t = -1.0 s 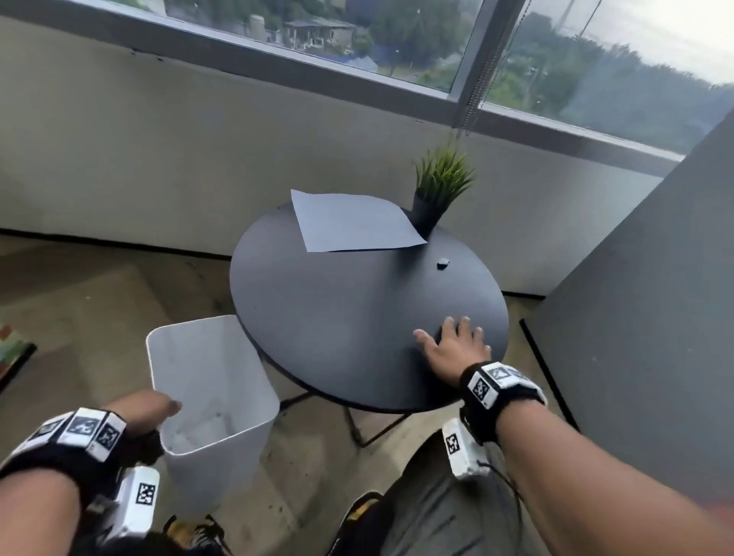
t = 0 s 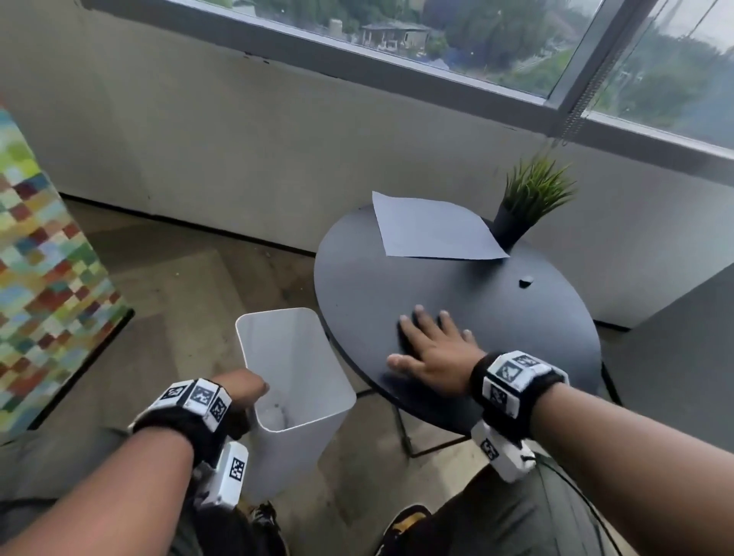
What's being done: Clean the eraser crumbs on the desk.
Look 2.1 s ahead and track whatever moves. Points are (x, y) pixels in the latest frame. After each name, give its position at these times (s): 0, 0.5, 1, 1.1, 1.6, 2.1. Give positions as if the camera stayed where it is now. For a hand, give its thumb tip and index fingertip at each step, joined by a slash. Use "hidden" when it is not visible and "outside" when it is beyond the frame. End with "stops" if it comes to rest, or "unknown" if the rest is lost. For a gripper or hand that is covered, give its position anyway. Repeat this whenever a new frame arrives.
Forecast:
white plastic waste bin: (294, 390) (296, 387) (292, 381) (280, 380) (295, 378) (290, 381)
right hand: (390, 362)/(400, 321) (412, 357)/(445, 334) (315, 331)/(351, 302) (259, 367)/(279, 322) (352, 313)/(385, 286) (381, 360)/(401, 326)

